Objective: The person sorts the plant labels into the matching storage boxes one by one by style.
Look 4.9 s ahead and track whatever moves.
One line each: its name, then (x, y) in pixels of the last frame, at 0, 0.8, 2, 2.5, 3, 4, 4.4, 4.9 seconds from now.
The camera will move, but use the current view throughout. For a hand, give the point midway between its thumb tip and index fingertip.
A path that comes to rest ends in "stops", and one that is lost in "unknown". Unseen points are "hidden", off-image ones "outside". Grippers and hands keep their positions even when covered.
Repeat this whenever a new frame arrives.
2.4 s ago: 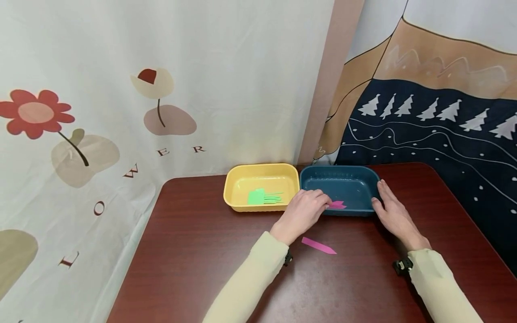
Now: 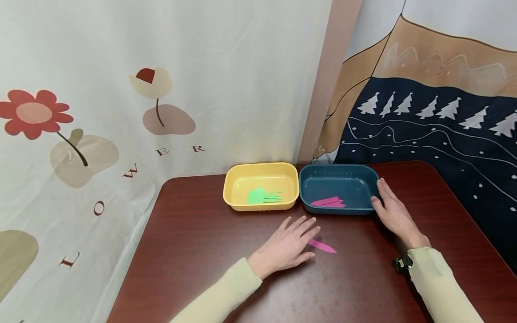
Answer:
pink plant label: (320, 246) (323, 247) (323, 247) (322, 247) (321, 257) (321, 254) (321, 252) (331, 231)
left hand: (311, 242) (313, 250) (306, 245) (304, 246) (307, 247) (303, 251) (307, 248) (316, 232)

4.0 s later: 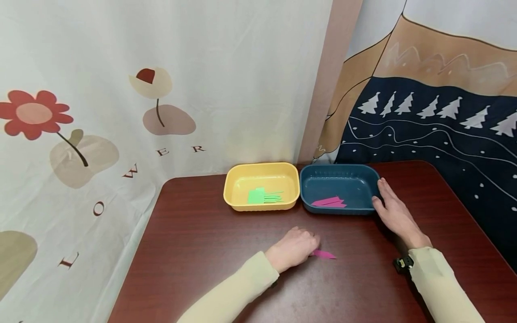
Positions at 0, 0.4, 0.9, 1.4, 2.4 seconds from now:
pink plant label: (322, 254) (321, 252) (332, 231) (334, 213) (331, 202)
left hand: (304, 251) (307, 248) (317, 232) (319, 217) (319, 196)

